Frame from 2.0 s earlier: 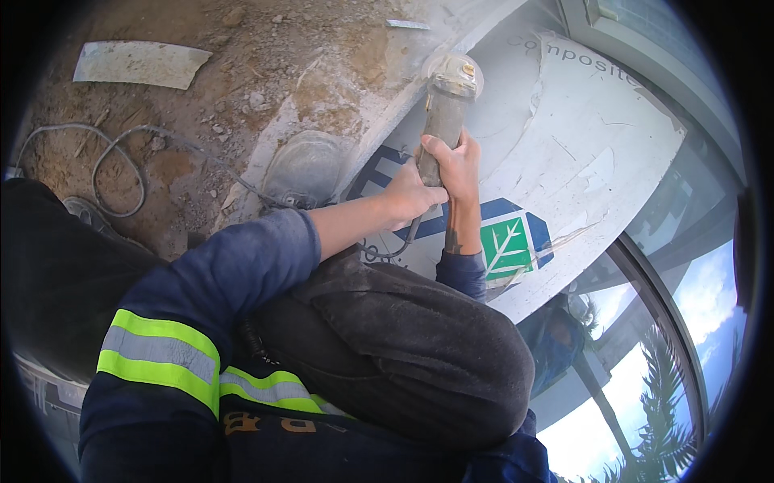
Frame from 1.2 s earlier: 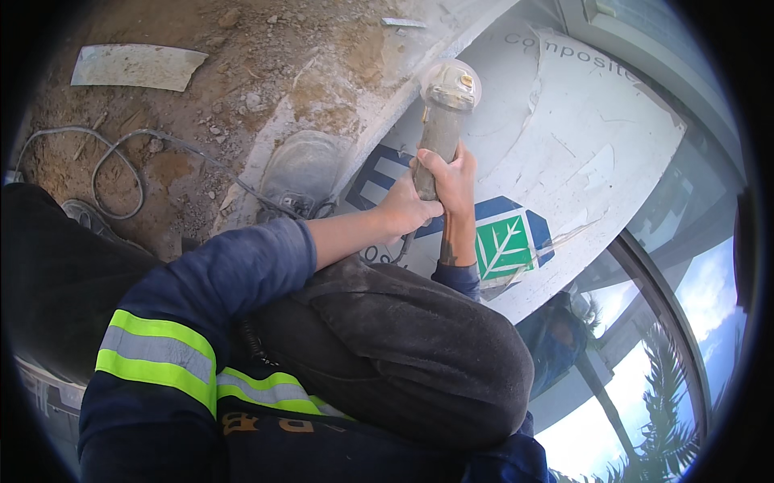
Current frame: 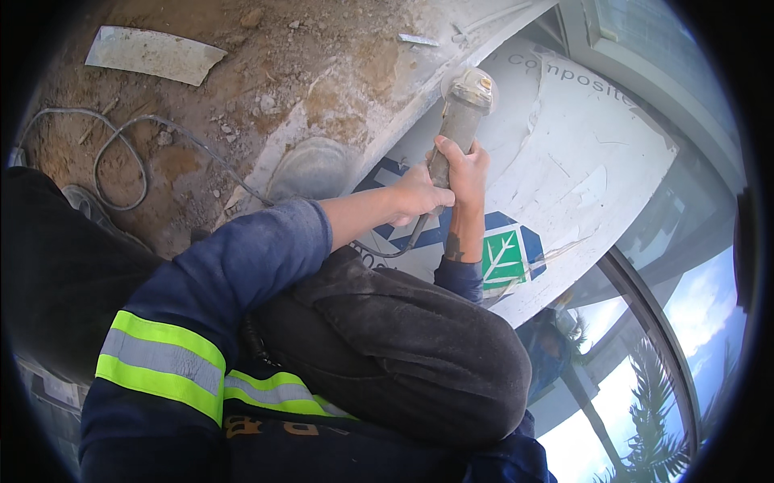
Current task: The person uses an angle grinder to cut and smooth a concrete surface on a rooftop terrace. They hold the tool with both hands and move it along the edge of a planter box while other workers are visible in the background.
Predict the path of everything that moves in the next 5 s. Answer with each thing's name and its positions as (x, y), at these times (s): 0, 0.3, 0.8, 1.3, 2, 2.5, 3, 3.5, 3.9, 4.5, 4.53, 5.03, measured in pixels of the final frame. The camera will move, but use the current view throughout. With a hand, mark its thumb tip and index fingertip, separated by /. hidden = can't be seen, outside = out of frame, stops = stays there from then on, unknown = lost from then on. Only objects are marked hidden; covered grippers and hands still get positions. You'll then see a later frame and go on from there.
dusty corded angle grinder: (457, 128) (446, 138) (444, 145) (442, 157) (440, 138) (441, 158) (441, 153) (439, 146) (439, 159) (452, 137) (452, 136) (459, 136)
left hand: (451, 204)/(450, 180) (442, 214)/(442, 191) (441, 224)/(441, 199) (439, 236)/(437, 204) (440, 218)/(442, 201) (434, 241)/(438, 223) (433, 235)/(437, 220) (434, 227)/(437, 216) (435, 242)/(438, 228) (441, 215)/(441, 207) (441, 214)/(441, 206) (447, 212)/(446, 205)
right hand: (440, 139)/(442, 138) (428, 149)/(431, 146) (425, 159)/(428, 155) (423, 174)/(429, 167) (419, 156)/(425, 148) (421, 180)/(424, 171) (417, 172)/(424, 161) (416, 162)/(423, 154) (416, 179)/(423, 167) (430, 146)/(432, 146) stops

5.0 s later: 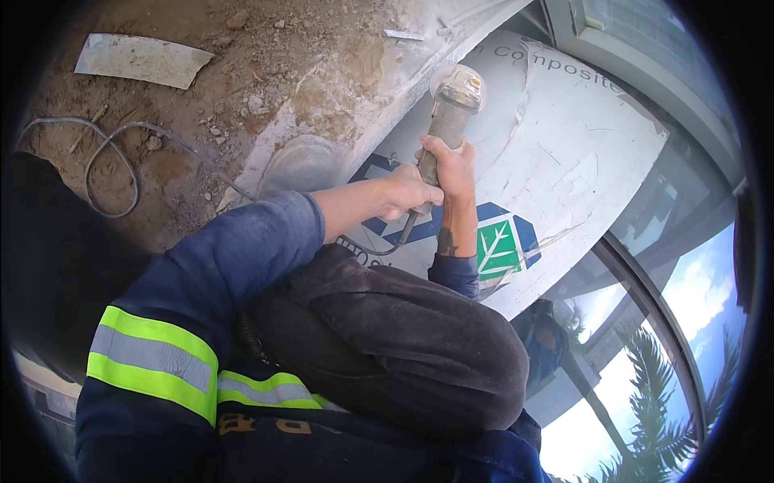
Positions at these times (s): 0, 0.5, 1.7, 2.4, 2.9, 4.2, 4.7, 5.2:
dusty corded angle grinder: (446, 128) (441, 129) (428, 158) (429, 139) (428, 156) (426, 162) (423, 153) (421, 160)
left hand: (438, 204)/(437, 197) (439, 208)/(441, 199) (432, 240)/(435, 224) (436, 221)/(439, 207) (437, 237)/(439, 223) (431, 243)/(431, 233) (430, 233)/(430, 222) (429, 236)/(427, 228)
right hand: (422, 139)/(425, 138) (421, 144)/(425, 138) (409, 180)/(414, 169) (409, 160)/(413, 152) (409, 179)/(414, 166) (405, 182)/(411, 172) (404, 173)/(409, 161) (401, 178)/(408, 164)

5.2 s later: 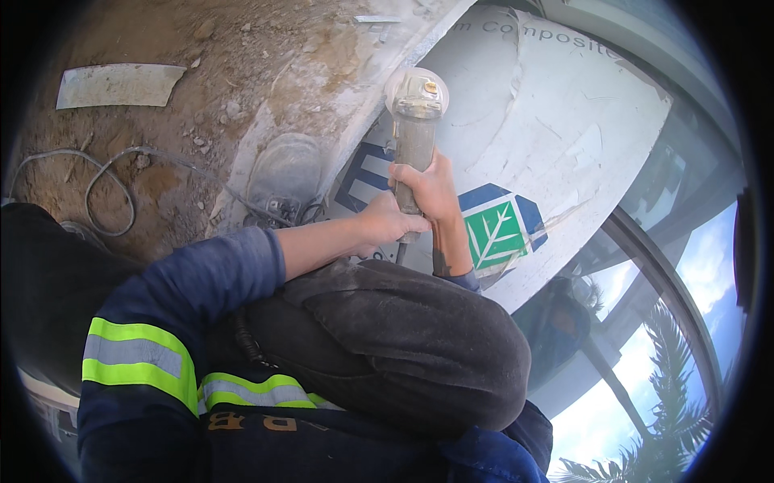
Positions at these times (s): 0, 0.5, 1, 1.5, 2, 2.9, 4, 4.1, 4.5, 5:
dusty corded angle grinder: (414, 145) (411, 138) (410, 153) (408, 136) (409, 155) (408, 155) (406, 154) (406, 152) (403, 144) (407, 162)
left hand: (429, 225)/(427, 216) (425, 215)/(426, 208) (423, 238)/(422, 226) (423, 219)/(425, 209) (423, 238)/(423, 228) (420, 239)/(418, 228) (420, 238)/(418, 227) (420, 234)/(418, 224) (418, 226)/(416, 216) (421, 247)/(421, 235)
right hand: (393, 166)/(400, 151) (391, 159)/(396, 139) (390, 178)/(398, 159) (390, 159)/(397, 141) (391, 179)/(400, 158) (388, 179)/(398, 162) (386, 180)/(397, 161) (385, 178)/(395, 159) (384, 167)/(392, 151) (388, 188)/(397, 169)

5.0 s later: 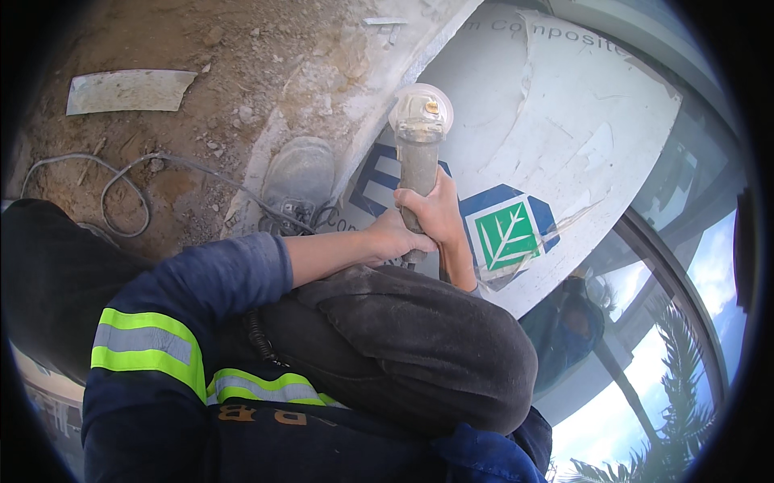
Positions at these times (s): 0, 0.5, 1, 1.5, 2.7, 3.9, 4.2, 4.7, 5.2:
dusty corded angle grinder: (418, 164) (414, 147) (415, 162) (412, 152) (411, 155) (413, 170) (411, 165) stops
left hand: (433, 248)/(432, 237) (432, 228)/(429, 220) (431, 245)/(431, 232) (421, 231)/(420, 215) (422, 233)/(421, 218) (422, 252)/(419, 238) (422, 245)/(420, 232) (422, 243)/(420, 230) (420, 241)/(419, 224)
right hand: (399, 190)/(409, 171) (395, 174)/(403, 155) (397, 189)/(406, 170) (395, 177)/(403, 157) (394, 182)/(402, 160) (395, 198)/(403, 177) (393, 193)/(402, 170) stops

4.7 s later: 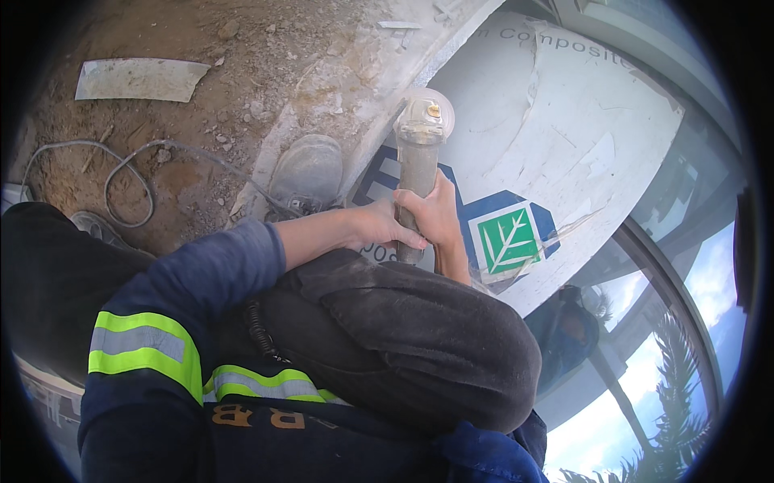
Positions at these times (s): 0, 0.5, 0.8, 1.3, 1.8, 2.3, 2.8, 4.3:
dusty corded angle grinder: (418, 167) (416, 166) (416, 162) (417, 171) (417, 174) (440, 132) (441, 134) (523, 33)
left hand: (426, 244)/(424, 231) (425, 243)/(424, 226) (424, 241)/(423, 225) (423, 253)/(422, 239) (424, 253)/(423, 238) (444, 205)/(438, 199) (448, 207)/(443, 201) (536, 64)/(515, 72)
right hand: (400, 192)/(408, 172) (399, 190)/(406, 170) (397, 189)/(407, 168) (399, 199)/(408, 177) (399, 199)/(407, 177) (421, 148)/(425, 139) (423, 152)/(428, 140) (510, 22)/(508, 29)

